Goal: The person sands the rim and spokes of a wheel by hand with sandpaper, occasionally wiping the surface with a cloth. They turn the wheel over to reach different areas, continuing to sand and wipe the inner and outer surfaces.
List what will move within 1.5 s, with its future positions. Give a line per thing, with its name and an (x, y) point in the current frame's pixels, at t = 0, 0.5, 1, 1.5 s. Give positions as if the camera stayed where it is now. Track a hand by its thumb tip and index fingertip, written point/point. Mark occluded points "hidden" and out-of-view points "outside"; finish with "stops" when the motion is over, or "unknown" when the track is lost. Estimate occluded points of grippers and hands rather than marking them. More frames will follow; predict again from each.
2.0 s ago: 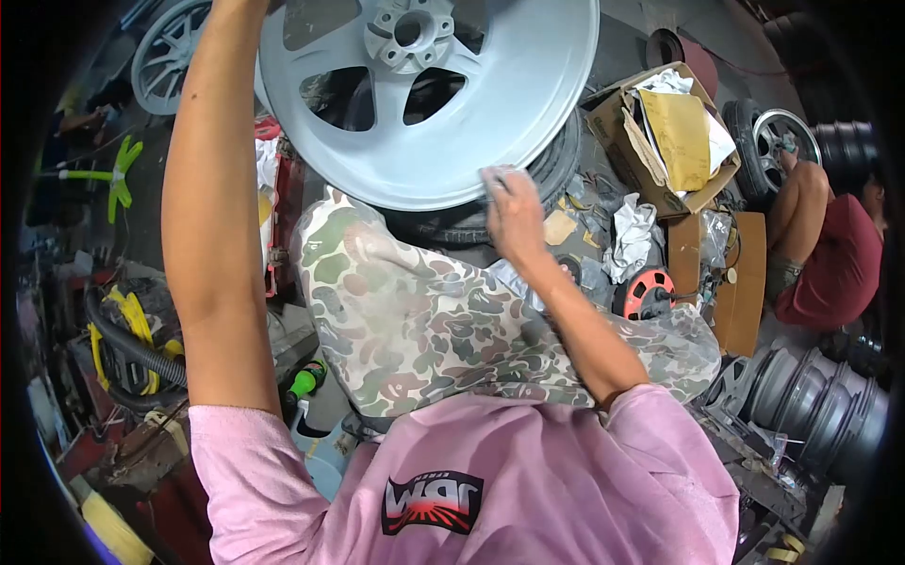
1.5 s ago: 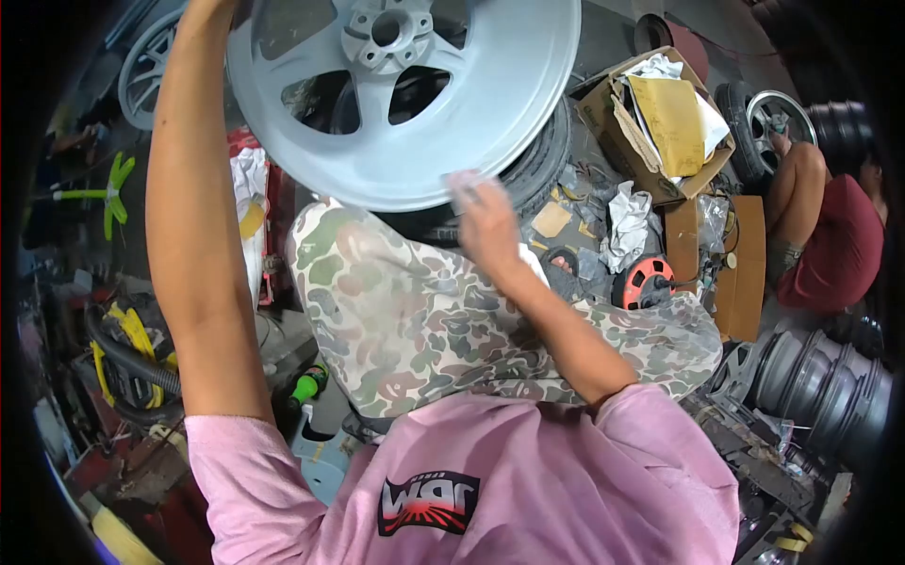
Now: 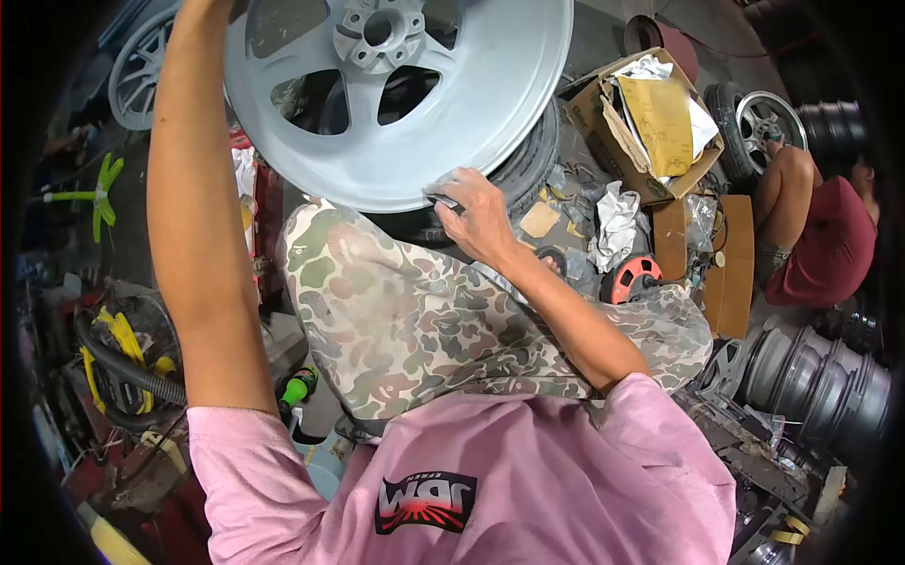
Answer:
small grey sandpaper piece: (444, 189) (442, 190) (440, 191) (485, 166)

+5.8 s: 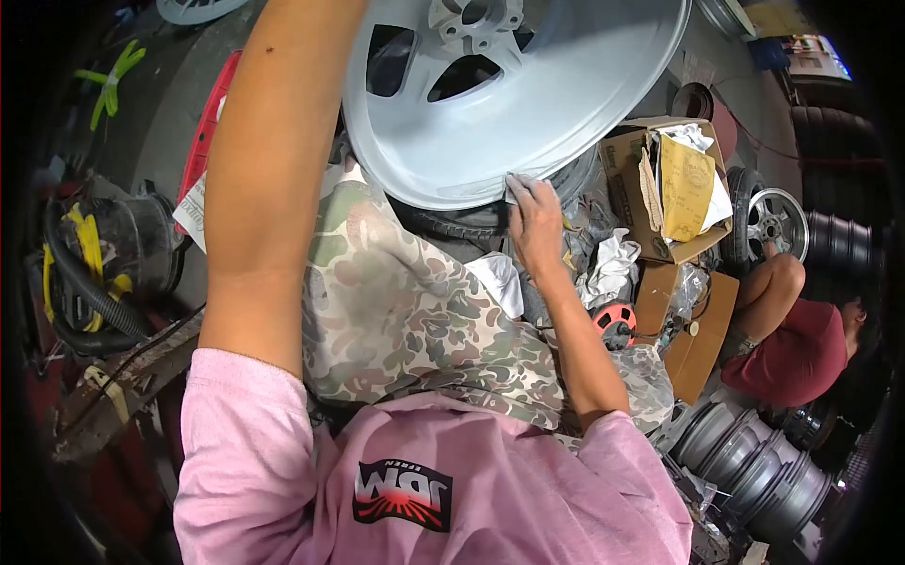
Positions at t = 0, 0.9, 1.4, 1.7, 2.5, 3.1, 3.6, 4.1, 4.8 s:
grey five-spoke wheel: hidden hidden (507, 42) (507, 42) (505, 47) (485, 51) (484, 67) (462, 73) (477, 65)
small grey sandpaper piece: hidden hidden (542, 171) (493, 185) (517, 185) (516, 183) (488, 194) (360, 214) hidden

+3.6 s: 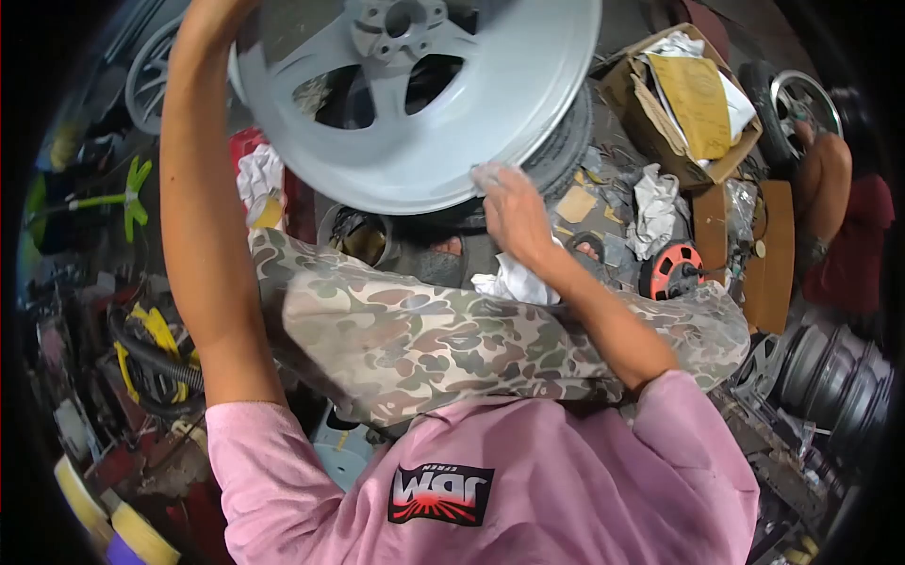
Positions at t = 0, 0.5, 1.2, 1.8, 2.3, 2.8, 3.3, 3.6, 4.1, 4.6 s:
grey five-spoke wheel: (414, 68) (410, 79) (407, 69) (407, 70) (422, 58) (421, 46) (417, 45) (432, 46) (434, 50) (421, 67)
small grey sandpaper piece: (484, 177) (371, 236) hidden hidden hidden hidden hidden hidden hidden hidden
crumpled off-white rag: (653, 209) (653, 209) (654, 201) (588, 81) (440, 196) (541, 88) (431, 184) (516, 174) (748, 155) (641, 217)
left hand: outside outside outside outside outside outside outside outside outside (254, 166)/(258, 173)
right hand: (493, 198)/(478, 173) (385, 274)/(375, 238) (661, 210)/(678, 210) (584, 64)/(601, 34) (384, 203)/(397, 178) (537, 115)/(540, 82) (382, 202)/(398, 174) (536, 146)/(546, 132) (827, 186)/(822, 161) (661, 219)/(668, 206)

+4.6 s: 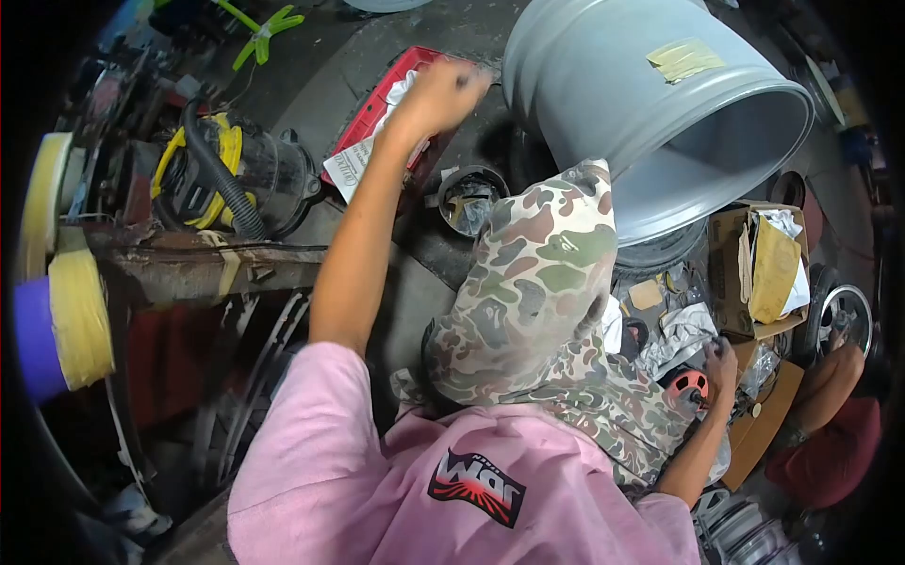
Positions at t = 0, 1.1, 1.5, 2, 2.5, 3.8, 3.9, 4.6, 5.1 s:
grey five-spoke wheel: (651, 106) (651, 106) (651, 106) (651, 106) (651, 106) (651, 106) (651, 106) (650, 132) (649, 139)
small dark sandpaper piece: hidden hidden hidden hidden hidden hidden hidden (687, 306) (664, 243)
left hand: (488, 85)/(473, 92) (404, 288)/(410, 292) (401, 281)/(407, 283) (386, 281)/(391, 282) (400, 337)/(410, 312) (420, 192)/(417, 204) (450, 139)/(447, 155) (534, 6)/(521, 25) outside/(560, 5)
right hand: (706, 344)/(714, 338) (633, 331)/(640, 331) (629, 334)/(635, 333) (674, 275)/(674, 278) (658, 305)/(658, 320) (631, 305)/(638, 320) (630, 307)/(635, 317) (682, 304)/(676, 309) (661, 254)/(668, 239)

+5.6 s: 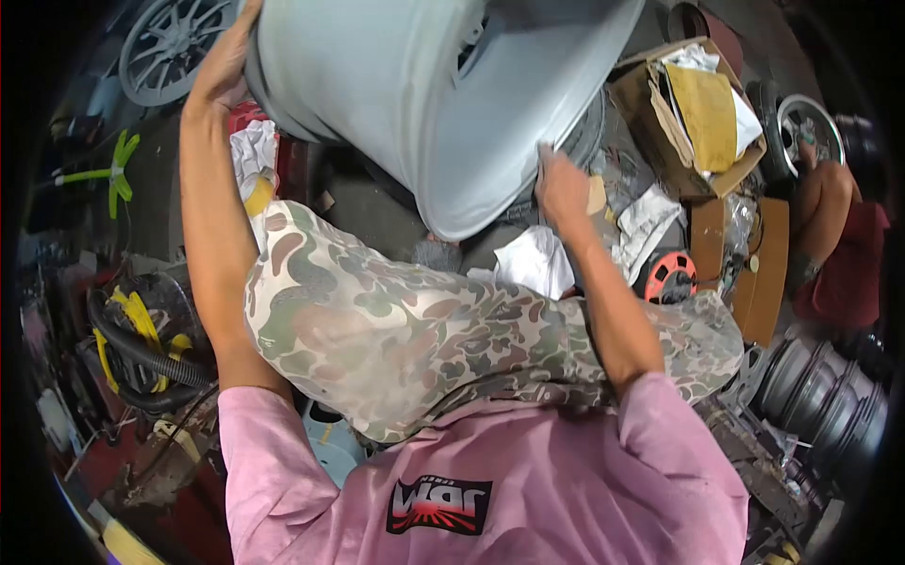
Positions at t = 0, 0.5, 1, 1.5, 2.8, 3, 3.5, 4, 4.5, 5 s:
grey five-spoke wheel: (431, 78) (441, 76) (443, 74) (443, 69) (453, 54) (453, 57) (450, 60) (446, 66) stops
small dark sandpaper piece: (546, 151) (551, 145) (543, 145) (544, 152) (535, 168) (558, 132) (503, 201) (539, 156) (487, 192) (450, 138)
left hand: outside outside outside outside outside/(286, 6) outside/(290, 7) outside/(285, 4) outside outside (255, 1)/(279, 7)
right hand: (546, 165)/(542, 147) (551, 158)/(549, 142) (546, 159)/(544, 144) (548, 166)/(546, 152) (539, 175)/(538, 166) (549, 157)/(548, 149) (502, 208)/(489, 191) (548, 185)/(534, 164) (501, 213)/(477, 200) (441, 158)/(410, 144)

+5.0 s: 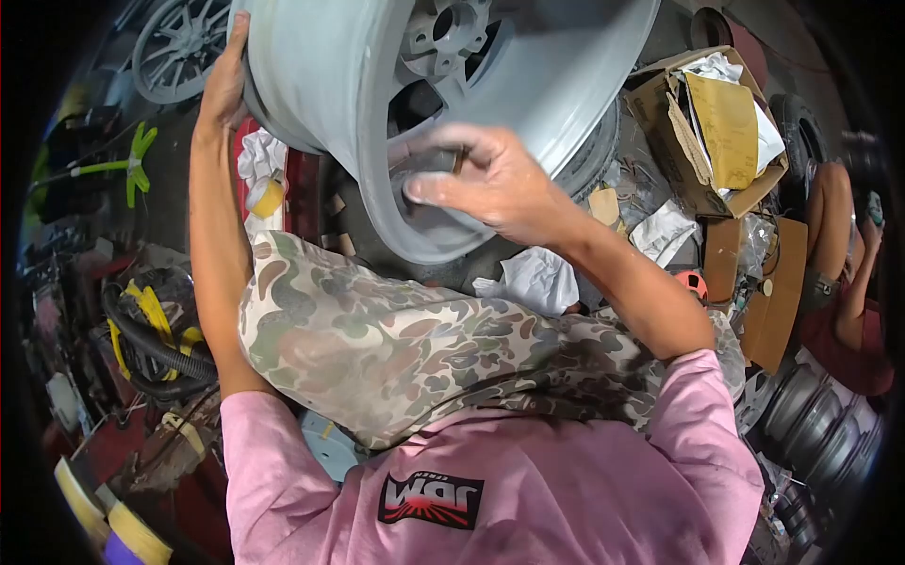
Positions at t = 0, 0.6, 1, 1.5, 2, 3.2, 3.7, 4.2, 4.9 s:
grey five-spoke wheel: (438, 88) (445, 42) (448, 42) (450, 42) (450, 60) (428, 42) (431, 29) (447, 31) (440, 40)
crumpled off-white rag: (660, 234) (660, 234) (660, 234) (660, 234) (660, 234) (652, 232) (767, 149) (489, 180) (592, 288)
small dark sandpaper piece: (428, 172) (426, 85) outside outside (556, 159) hidden hidden hidden hidden
right hand: (418, 195)/(388, 179) (407, 95)/(382, 88) outside outside (561, 171)/(550, 162) (646, 259)/(656, 253) (844, 216)/(833, 190) (555, 193)/(554, 179) (579, 263)/(584, 257)

